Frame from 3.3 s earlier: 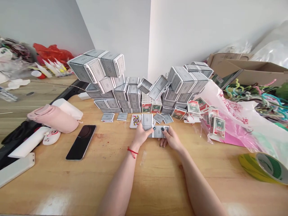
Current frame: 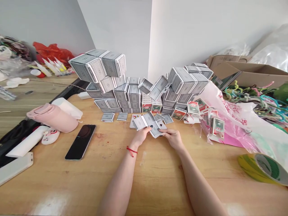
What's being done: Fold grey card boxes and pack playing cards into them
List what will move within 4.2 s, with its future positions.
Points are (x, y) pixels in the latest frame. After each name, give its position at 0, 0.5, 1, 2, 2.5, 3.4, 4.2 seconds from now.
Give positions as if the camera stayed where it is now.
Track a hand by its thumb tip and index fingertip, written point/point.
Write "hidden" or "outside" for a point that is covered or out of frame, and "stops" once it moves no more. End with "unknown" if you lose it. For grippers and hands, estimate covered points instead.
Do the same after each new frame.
grey panel of joined playing cards: (149, 124) (152, 121) (155, 117) (157, 117) (157, 117) (157, 118) (159, 119)
left hand: (152, 127)/(155, 124) (160, 131)/(160, 128) (159, 131)/(157, 129) (157, 130)/(157, 130) (156, 130)/(157, 130) (157, 130)/(157, 131) (157, 130)/(151, 124)

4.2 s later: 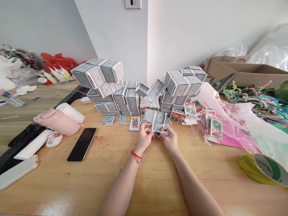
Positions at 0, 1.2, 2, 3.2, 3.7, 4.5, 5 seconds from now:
grey panel of joined playing cards: (157, 121) (166, 123) (167, 122) (165, 122) (165, 122) (165, 122) (161, 125)
face playing card: (148, 125) (149, 125) (150, 124) (151, 125) (152, 124) (152, 125) (152, 131)
left hand: (155, 132)/(149, 126) (152, 131)/(148, 123) (150, 130)/(149, 122) (152, 130)/(149, 120) (153, 131)/(150, 120) (152, 130)/(149, 120) (148, 131)/(154, 126)
right hand: (159, 133)/(162, 131) (167, 128)/(168, 124) (168, 128)/(168, 124) (168, 128)/(168, 127) (167, 128)/(167, 127) (167, 128)/(167, 127) (165, 129)/(165, 128)

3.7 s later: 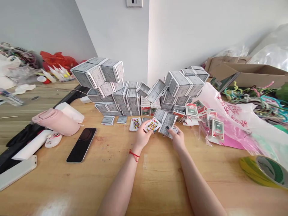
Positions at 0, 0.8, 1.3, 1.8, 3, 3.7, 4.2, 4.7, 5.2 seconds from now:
grey panel of joined playing cards: (166, 122) (166, 122) (162, 125) stops
face playing card: (153, 125) (152, 125) (153, 131) (152, 132) (152, 133) (151, 134) (153, 134) (153, 134) (153, 132)
left hand: (153, 131)/(151, 121) (152, 131)/(150, 120) (149, 131)/(155, 126) (148, 131)/(153, 128) (150, 131)/(152, 129) (150, 131)/(152, 130) (152, 131)/(154, 130) (152, 131)/(154, 128) (152, 128)/(150, 129)
right hand: (168, 128)/(168, 128) (168, 128)/(168, 127) (166, 130)/(166, 129) (165, 131)/(165, 129) (164, 131)/(164, 130) (163, 131)/(163, 130) stops

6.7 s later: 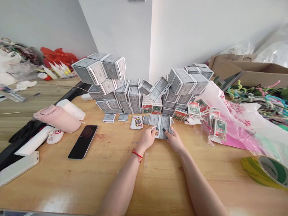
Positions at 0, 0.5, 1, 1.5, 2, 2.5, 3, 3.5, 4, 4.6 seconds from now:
left hand: (156, 129)/(158, 132) (157, 129)/(159, 131) (157, 131)/(152, 139) (157, 131)/(157, 136) (157, 131)/(157, 137) (156, 129)/(153, 138) (155, 130)/(154, 136) stops

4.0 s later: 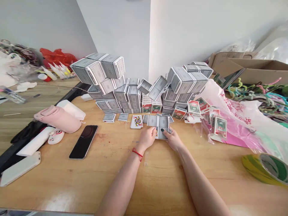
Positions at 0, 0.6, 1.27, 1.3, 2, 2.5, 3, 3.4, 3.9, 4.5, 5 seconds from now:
face playing card: (156, 132) (156, 133) (156, 133) (156, 133) (154, 129) (155, 128) (155, 129) (156, 129) (154, 125) (154, 126) (157, 128)
left hand: (156, 129)/(155, 136) (156, 129)/(156, 135) (157, 130)/(156, 135) (157, 130)/(156, 135) (154, 127)/(153, 133) (155, 129)/(154, 135) (156, 130)/(155, 135) (156, 130)/(155, 136) (155, 127)/(153, 133) (155, 128)/(153, 134) (156, 127)/(159, 126)
right hand: (163, 130)/(162, 128) (163, 130)/(161, 128) (162, 130)/(160, 128) (162, 130)/(160, 128) (163, 131)/(161, 129) (164, 128)/(163, 125) (164, 128)/(163, 126) (163, 128)/(163, 127) (170, 124)/(162, 121) (161, 128)/(160, 126) (165, 128)/(163, 126)

